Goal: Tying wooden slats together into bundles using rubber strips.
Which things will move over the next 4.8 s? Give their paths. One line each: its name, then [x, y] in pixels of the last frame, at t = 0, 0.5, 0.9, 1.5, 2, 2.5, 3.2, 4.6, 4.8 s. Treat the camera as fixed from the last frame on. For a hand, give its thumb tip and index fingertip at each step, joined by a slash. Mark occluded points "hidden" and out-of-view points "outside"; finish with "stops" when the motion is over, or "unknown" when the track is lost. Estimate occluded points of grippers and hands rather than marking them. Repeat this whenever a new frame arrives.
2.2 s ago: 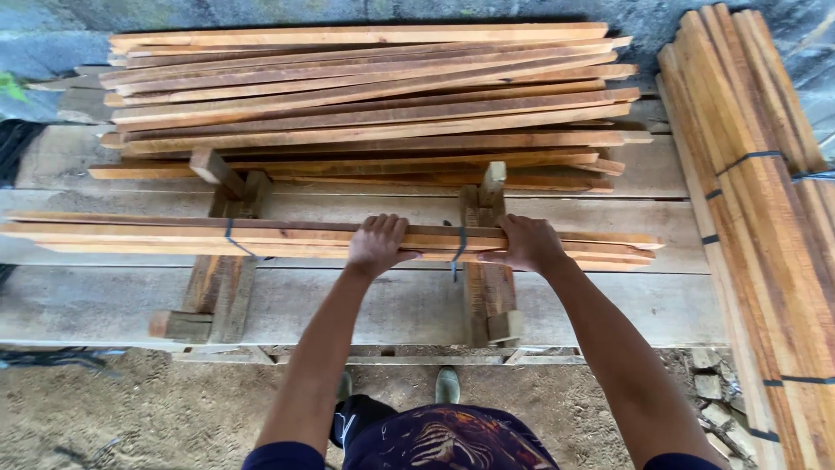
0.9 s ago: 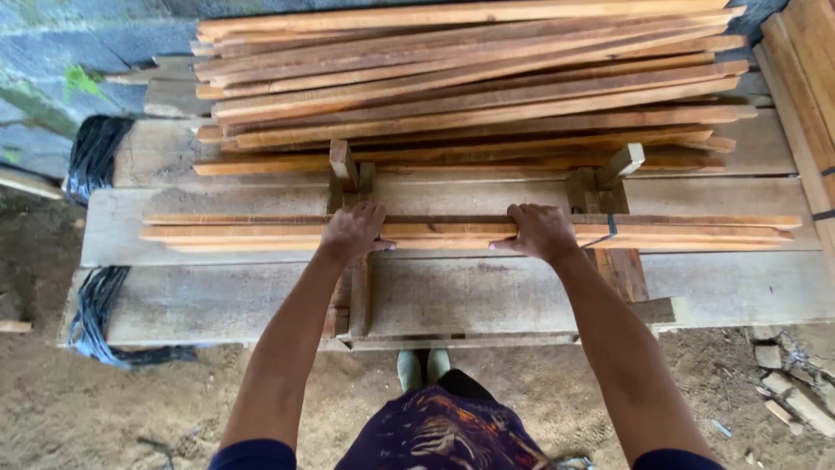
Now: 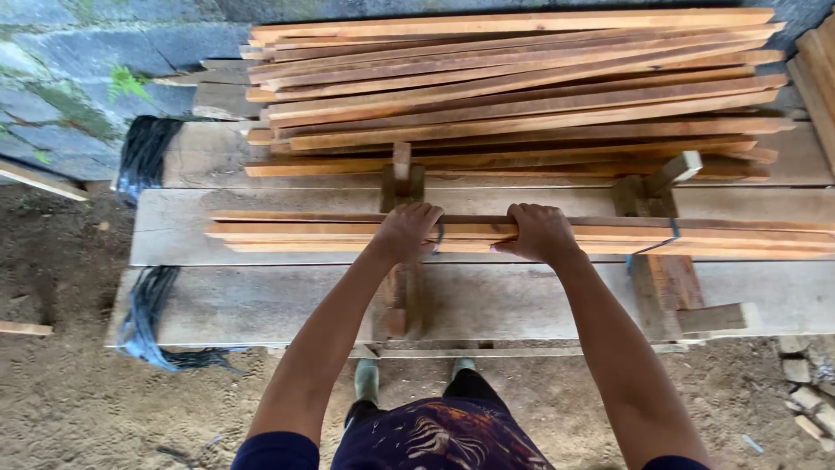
tied bundle of wooden slats: [524, 235] [517, 232] [498, 233] [506, 235] [496, 238] [490, 235] [523, 235] [532, 246] [532, 228]
left hand: [432, 246]/[436, 215] [309, 242]/[278, 214] [231, 190]/[255, 197] [231, 212]/[242, 212] [228, 212]/[235, 214] [222, 208]/[238, 215] [335, 220]/[322, 219] [488, 261]/[491, 216] [486, 243]/[478, 212]
right hand: [496, 250]/[514, 223] [377, 249]/[397, 213] [367, 244]/[398, 214] [296, 244]/[335, 219] [299, 254]/[335, 222] [302, 253]/[332, 223] [398, 249]/[404, 218] [574, 253]/[584, 223] [573, 233]/[585, 203]

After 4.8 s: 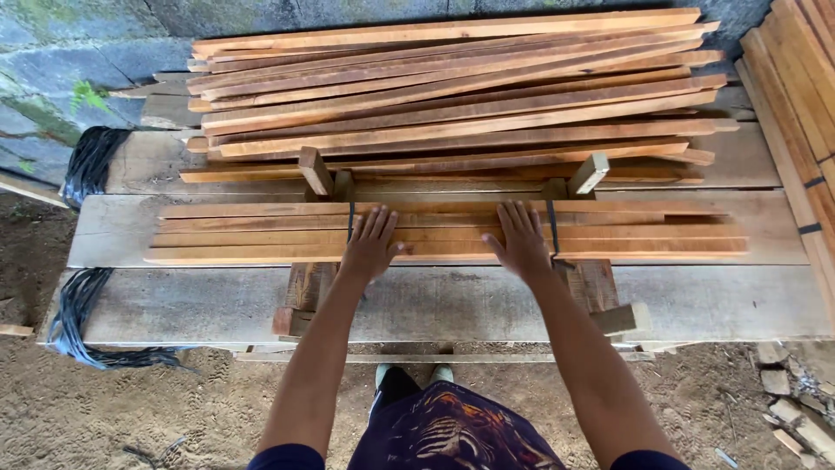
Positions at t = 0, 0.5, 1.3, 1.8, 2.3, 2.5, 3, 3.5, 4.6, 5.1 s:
left hand: [401, 245]/[394, 214] [376, 257]/[394, 215] [369, 268]/[394, 226] [384, 235]/[389, 210] [404, 241]/[403, 203] [385, 244]/[377, 214] [385, 252]/[378, 219] [388, 259]/[383, 212] [373, 260]/[388, 223] [381, 271]/[388, 222]
right hand: [483, 236]/[499, 205] [508, 252]/[499, 212] [514, 263]/[502, 228] [509, 243]/[520, 210] [487, 240]/[497, 208] [515, 241]/[528, 213] [510, 253]/[528, 227] [507, 244]/[514, 212] [519, 264]/[510, 217] [489, 267]/[510, 216]

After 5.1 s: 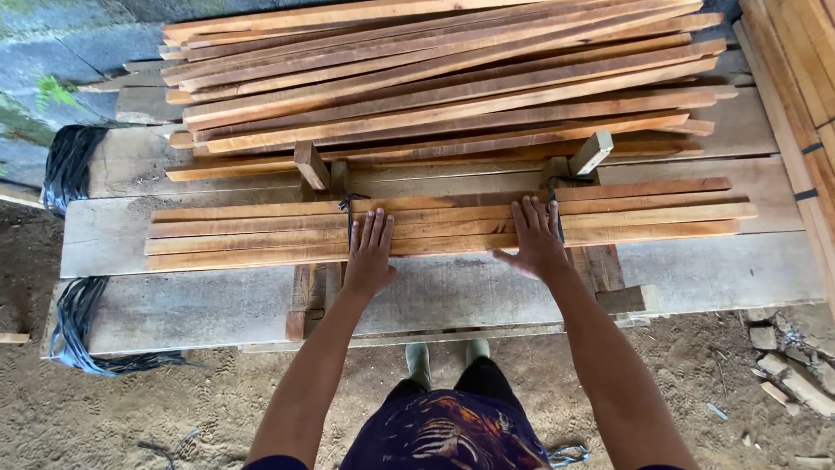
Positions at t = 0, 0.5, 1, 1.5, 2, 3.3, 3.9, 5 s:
tied bundle of wooden slats: [449, 225] [451, 232] [449, 228] [513, 170] [690, 205] outside outside outside
left hand: [386, 266]/[390, 216] [404, 255]/[405, 273] [381, 252]/[380, 254] [425, 183]/[418, 174] [626, 178]/[600, 156] outside outside outside
right hand: [495, 256]/[514, 203] [493, 192]/[510, 191] [477, 202]/[504, 217] [600, 149]/[616, 175] [809, 235]/[805, 267] outside outside outside

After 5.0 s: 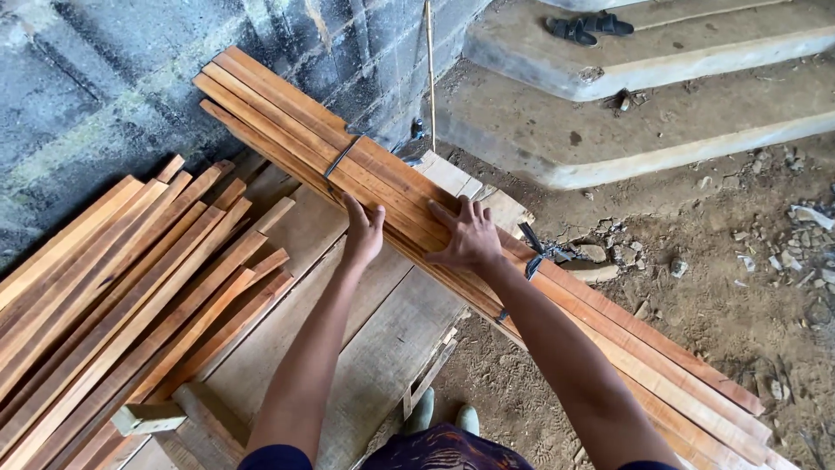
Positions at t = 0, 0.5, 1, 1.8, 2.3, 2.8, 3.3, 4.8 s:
tied bundle of wooden slats: [437, 219] [427, 223] [421, 226] [384, 237] stops
left hand: [383, 205]/[348, 190] [428, 230]/[419, 200] [423, 233]/[416, 207] [278, 350]/[271, 320] outside outside outside outside
right hand: [419, 263]/[431, 204] [433, 235]/[438, 203] [429, 233]/[435, 212] [345, 303]/[347, 269] [150, 468]/[148, 423] outside outside outside

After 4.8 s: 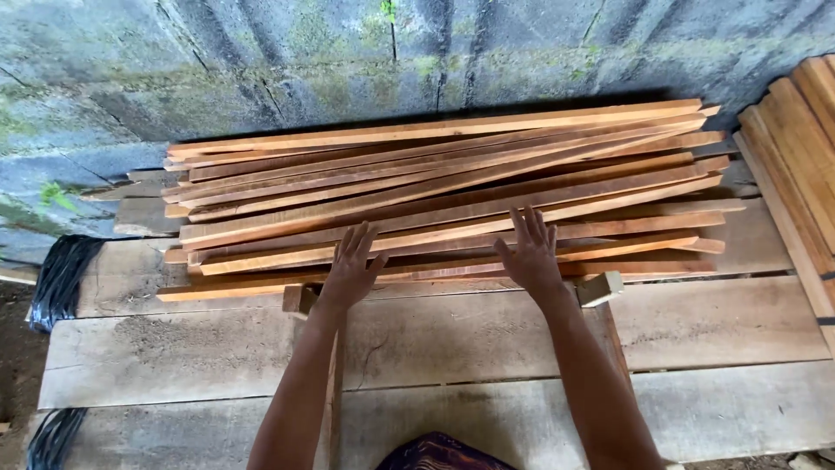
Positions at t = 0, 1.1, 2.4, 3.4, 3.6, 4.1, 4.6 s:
long light wooden slat: [437, 128] [437, 128] [426, 172] [428, 180] [428, 180] [429, 192] [410, 206]
left hand: [389, 253]/[381, 222] [369, 195]/[355, 190] [358, 163]/[336, 159] [366, 169]/[344, 168] [364, 175]/[351, 169] [378, 211]/[358, 182] [360, 191]/[350, 195]
right hand: [494, 239]/[513, 206] [496, 191]/[506, 175] [478, 144]/[496, 132] [470, 141]/[492, 137] [473, 147]/[490, 154] [487, 181]/[505, 170] [497, 190]/[507, 175]

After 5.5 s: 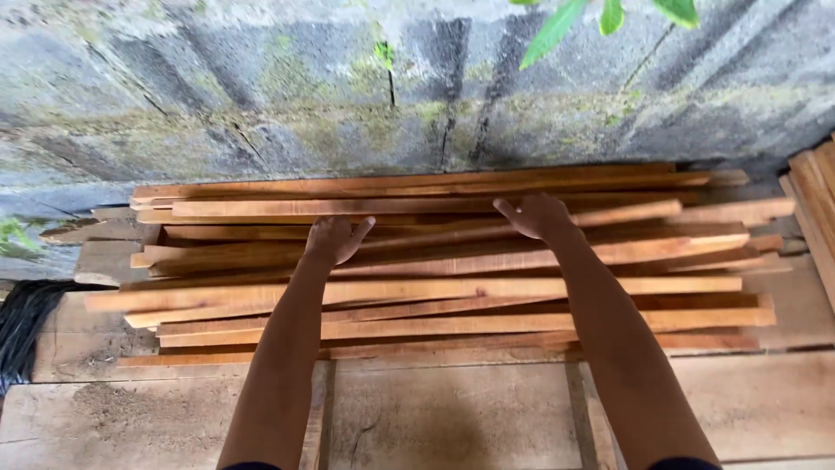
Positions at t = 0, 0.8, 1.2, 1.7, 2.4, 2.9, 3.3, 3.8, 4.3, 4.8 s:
long light wooden slat: [415, 291] [415, 291] [415, 291] [415, 291] [415, 291] [419, 325] [421, 318] [430, 324] [464, 393] outside
left hand: [370, 224]/[346, 246] [373, 204]/[353, 187] [371, 211]/[350, 188] [374, 214]/[350, 203] [379, 266]/[353, 226] [411, 318]/[380, 273] [402, 312]/[380, 276] [381, 312]/[364, 291] [384, 343]/[363, 326] [393, 388]/[376, 372]
right hand: [497, 200]/[521, 226] [494, 200]/[516, 174] [491, 200]/[517, 184] [480, 219]/[511, 199] [499, 260]/[518, 221] [511, 320]/[540, 264] [520, 313]/[541, 274] [538, 309]/[553, 297] [575, 353]/[591, 319] [618, 393]/[626, 372]

